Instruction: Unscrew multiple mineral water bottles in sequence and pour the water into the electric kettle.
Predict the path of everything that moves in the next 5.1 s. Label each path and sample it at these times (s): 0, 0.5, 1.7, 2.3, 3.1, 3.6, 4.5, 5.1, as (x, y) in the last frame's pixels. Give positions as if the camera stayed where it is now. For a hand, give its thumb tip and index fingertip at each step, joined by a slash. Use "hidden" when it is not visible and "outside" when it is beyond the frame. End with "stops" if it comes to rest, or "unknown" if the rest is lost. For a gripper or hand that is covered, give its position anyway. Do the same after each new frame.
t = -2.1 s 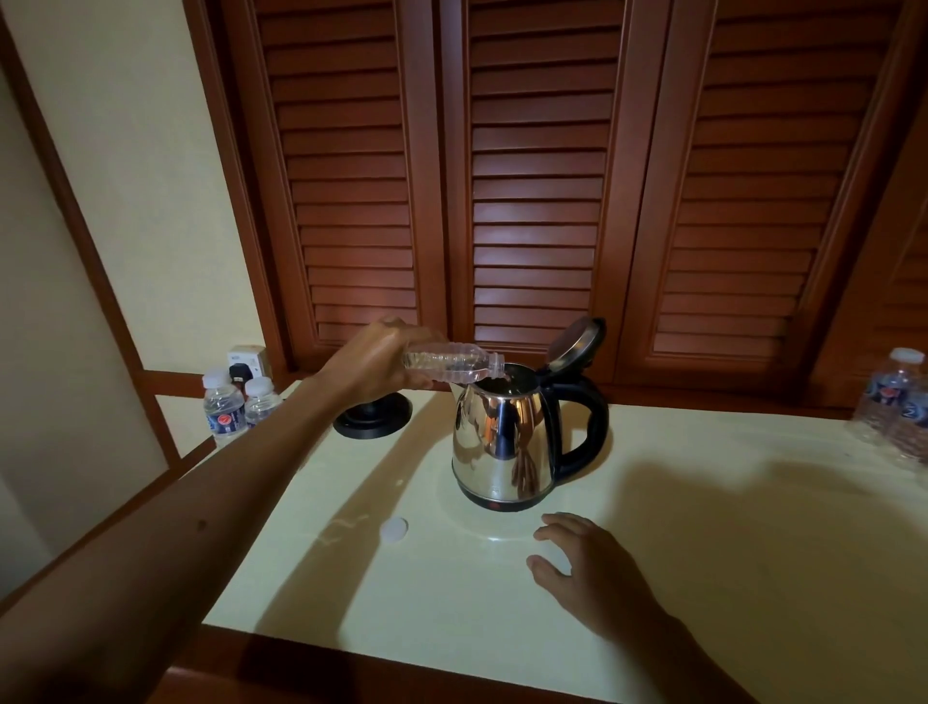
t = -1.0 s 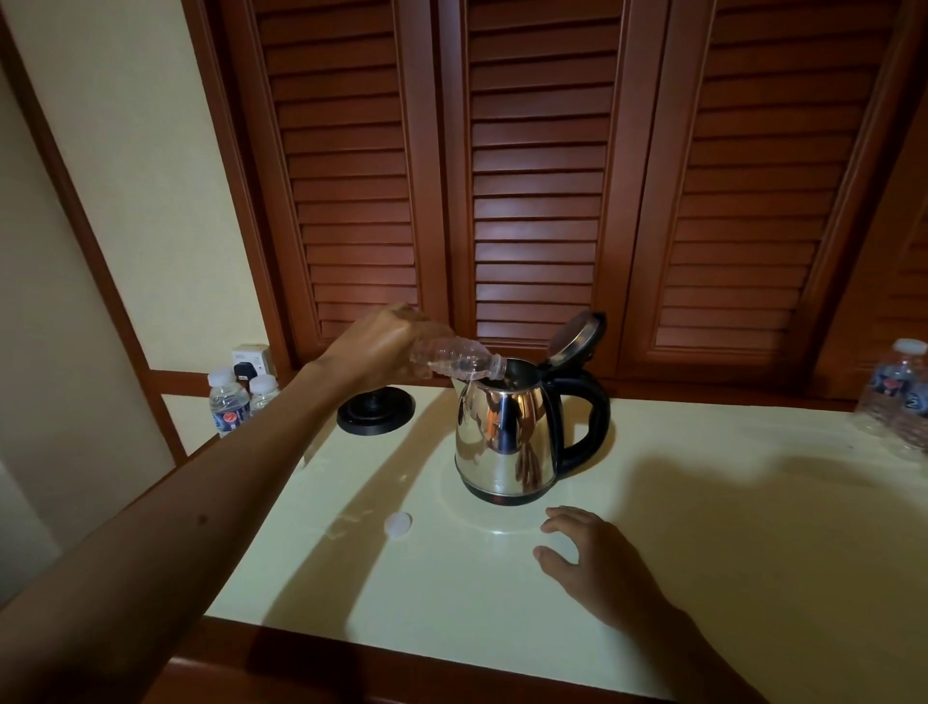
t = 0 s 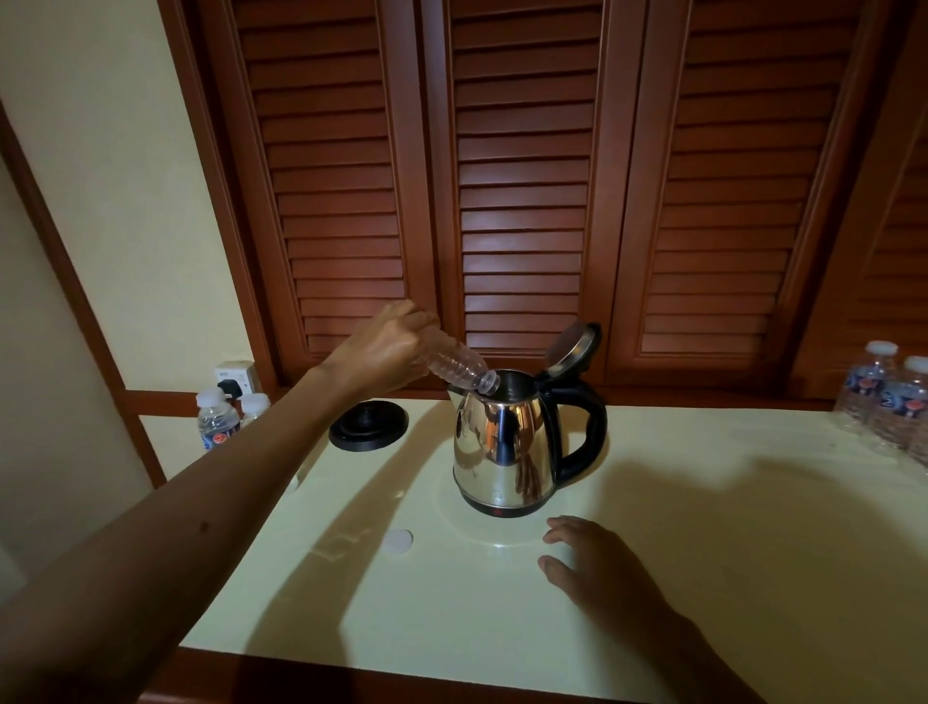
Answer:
clear unlabelled plastic bottle: (451, 359) (437, 373) (321, 502) (316, 509) (318, 508) (316, 510) (807, 507) (851, 420)
white bottle cap: (399, 540) (399, 540) (315, 450) (311, 452) (306, 456) (320, 454) (813, 455) (855, 379)
left hand: (417, 372)/(434, 343) (422, 395)/(435, 352) (337, 534)/(322, 492) (336, 534)/(320, 493) (335, 539)/(322, 497) (340, 542)/(324, 494) (696, 535)/(701, 528) (742, 444)/(721, 432)
right hand: (542, 559)/(541, 537) (537, 547)/(543, 540) (324, 451)/(299, 434) (283, 440)/(330, 433) (294, 465)/(305, 460) (299, 493)/(327, 475) (770, 487)/(799, 471) (819, 444)/(843, 429)

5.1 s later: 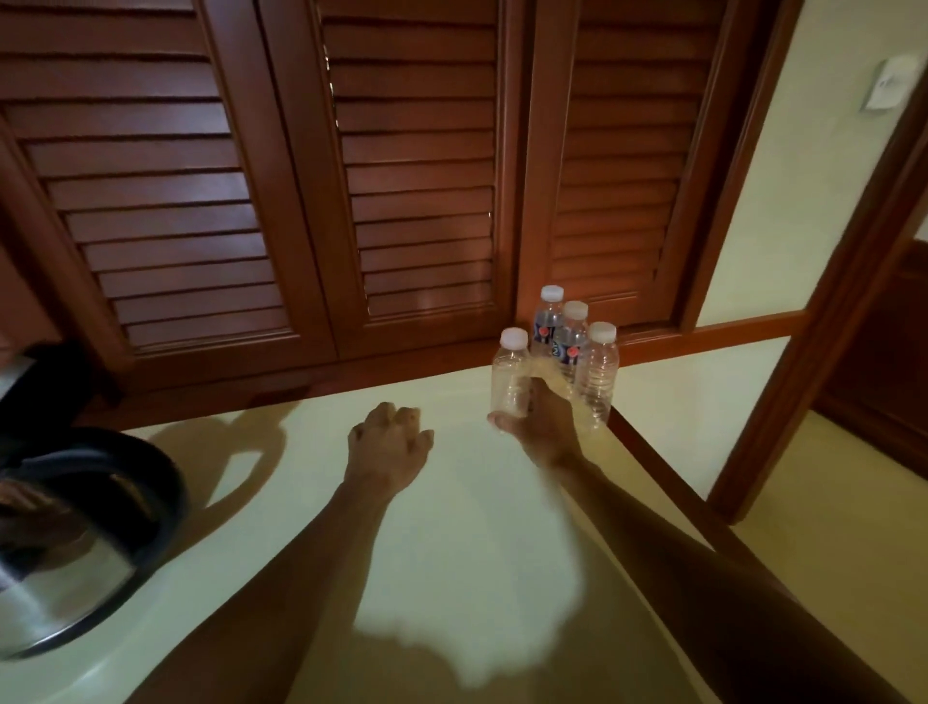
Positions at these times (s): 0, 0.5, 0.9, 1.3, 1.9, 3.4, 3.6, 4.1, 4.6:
clear unlabelled plastic bottle: (510, 385) (503, 342) stops
white bottle cap: (513, 338) (506, 302) stops
left hand: (425, 427)/(414, 412) (427, 426)/(413, 405) (427, 426)/(412, 404) (427, 426)/(412, 404) (401, 487)/(404, 490) outside outside outside outside
right hand: (489, 415)/(515, 390) (482, 378)/(504, 362) (475, 381)/(501, 364) (486, 392)/(511, 374) (446, 477)/(448, 474) outside outside outside outside

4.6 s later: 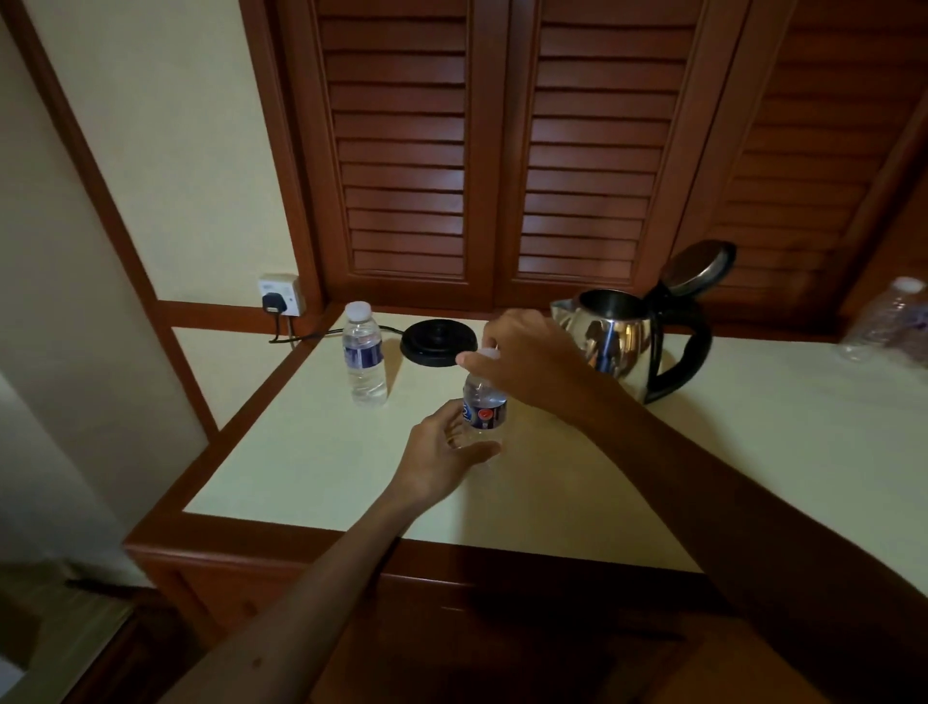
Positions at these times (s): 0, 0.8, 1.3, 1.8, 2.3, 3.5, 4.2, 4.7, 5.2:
water bottle with blue and red label: (484, 409) (487, 410) (485, 411) (485, 408) (477, 405) (548, 288) stops
white bottle cap: (489, 354) (488, 356) (485, 358) hidden hidden (566, 456) stops
left hand: (502, 442)/(489, 408) (497, 448)/(493, 415) (496, 447)/(492, 411) (494, 445)/(489, 408) (488, 438)/(480, 405) (540, 316)/(537, 297) (530, 310)/(531, 279) (527, 311)/(529, 279) (522, 303)/(528, 270)
right hand: (461, 349)/(492, 357) (479, 370)/(458, 338) (489, 367)/(467, 360) (530, 394)/(522, 365) (575, 470)/(570, 433) (669, 485)/(640, 440) (661, 486)/(642, 443) (663, 485)/(643, 445) (683, 489)/(642, 443)

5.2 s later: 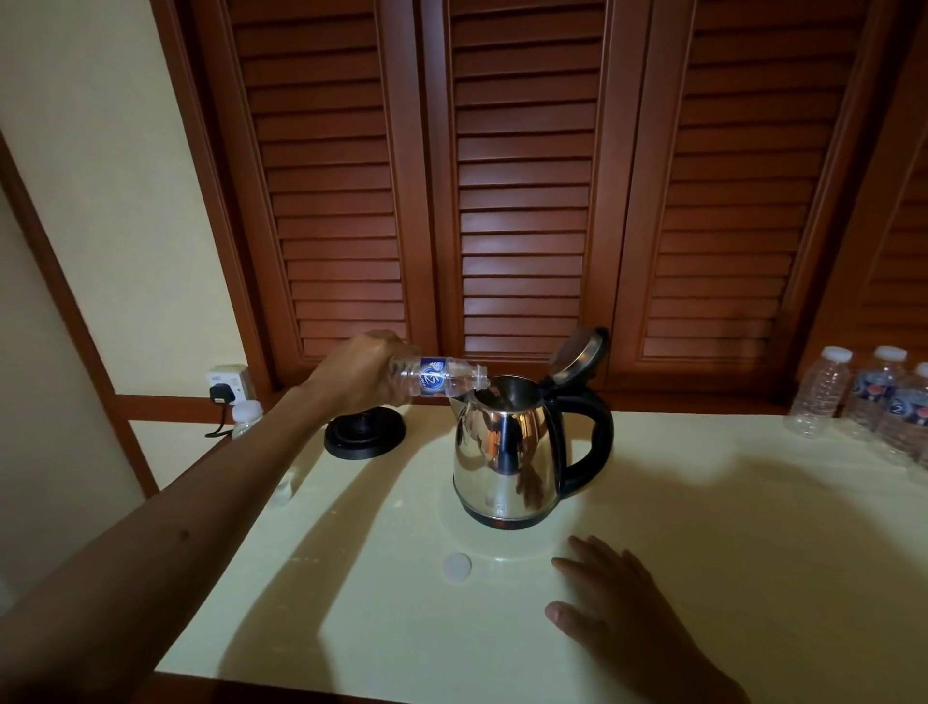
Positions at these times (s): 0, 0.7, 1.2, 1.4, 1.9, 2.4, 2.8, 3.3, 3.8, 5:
water bottle with blue and red label: (434, 376) (436, 373) (440, 372) (440, 370) (448, 366) (454, 362) (459, 361) (462, 361) (446, 400) (422, 514)
white bottle cap: (457, 566) (457, 566) (457, 566) (457, 566) (457, 566) (457, 566) (457, 566) (457, 566) hidden (408, 465)
left hand: (412, 395)/(419, 361) (412, 389)/(421, 350) (413, 389)/(426, 352) (413, 388)/(428, 352) (416, 386)/(438, 343) (419, 376)/(442, 335) (426, 371)/(450, 332) (423, 372)/(450, 336) (437, 435)/(428, 389) (431, 558)/(409, 503)
right hand: (563, 610)/(547, 546) (561, 609)/(550, 550) (553, 601)/(552, 550) (553, 605)/(551, 552) (554, 602)/(553, 552) (554, 599)/(552, 551) (554, 599)/(555, 553) (544, 611)/(554, 556) (502, 577)/(515, 535) (420, 460)/(398, 446)

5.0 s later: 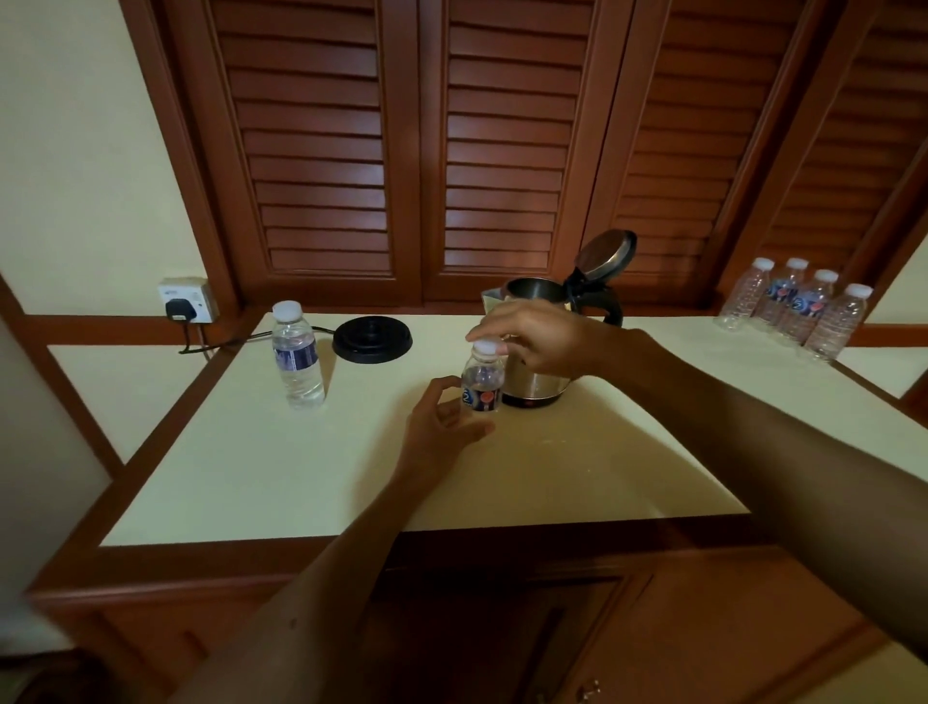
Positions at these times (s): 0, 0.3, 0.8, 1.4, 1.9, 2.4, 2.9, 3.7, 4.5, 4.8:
water bottle with blue and red label: (481, 393) (484, 394) (483, 392) (482, 391) (487, 390) (628, 378) (776, 345) (769, 308) stops
white bottle cap: (487, 347) hidden hidden hidden (490, 346) (637, 337) (791, 311) (783, 277) stops
left hand: (494, 427)/(469, 386) (495, 425)/(470, 383) (491, 426)/(472, 400) (491, 424)/(471, 399) (496, 422)/(473, 392) (537, 438)/(528, 445) (687, 386)/(673, 372) (698, 355)/(669, 344) (699, 355)/(671, 344) (686, 358)/(672, 359)
right hand: (495, 343)/(468, 334) (468, 345)/(507, 349) (467, 344)/(494, 340) (471, 352)/(484, 349) (475, 380)/(484, 347) (615, 365)/(629, 346) (752, 360)/(783, 325) (751, 332)/(766, 323) (751, 349)/(771, 336) (754, 366)/(763, 352)

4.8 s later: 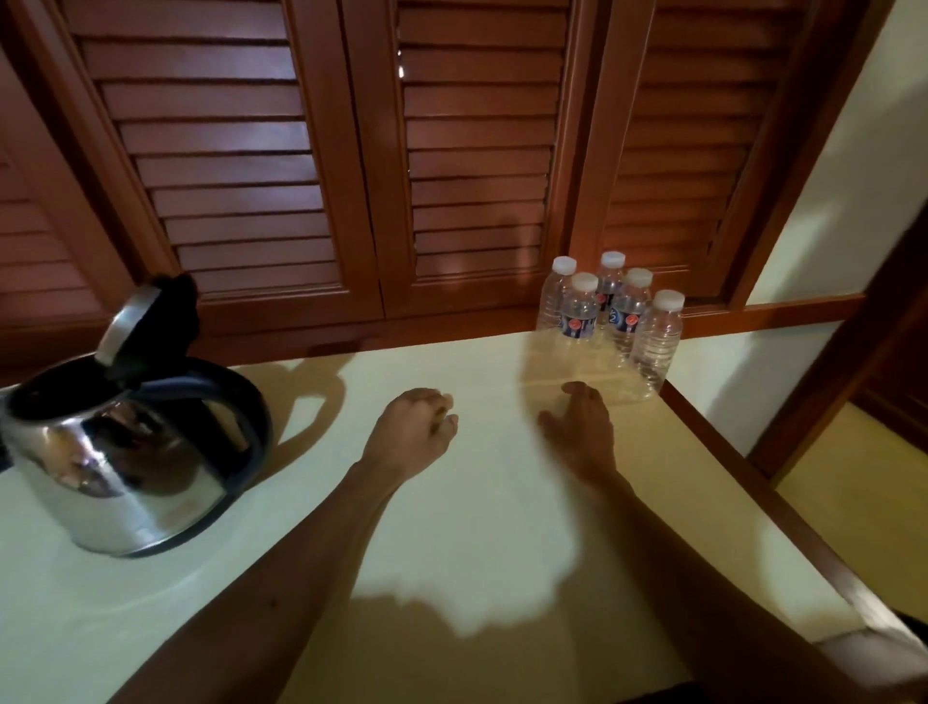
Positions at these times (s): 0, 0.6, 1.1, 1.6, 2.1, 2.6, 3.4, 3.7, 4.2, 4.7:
left hand: (451, 415)/(444, 412) (139, 653)/(162, 629) outside outside outside outside outside outside outside outside
right hand: (546, 414)/(564, 389) (209, 613)/(220, 578) outside outside outside outside outside outside outside outside/(23, 609)

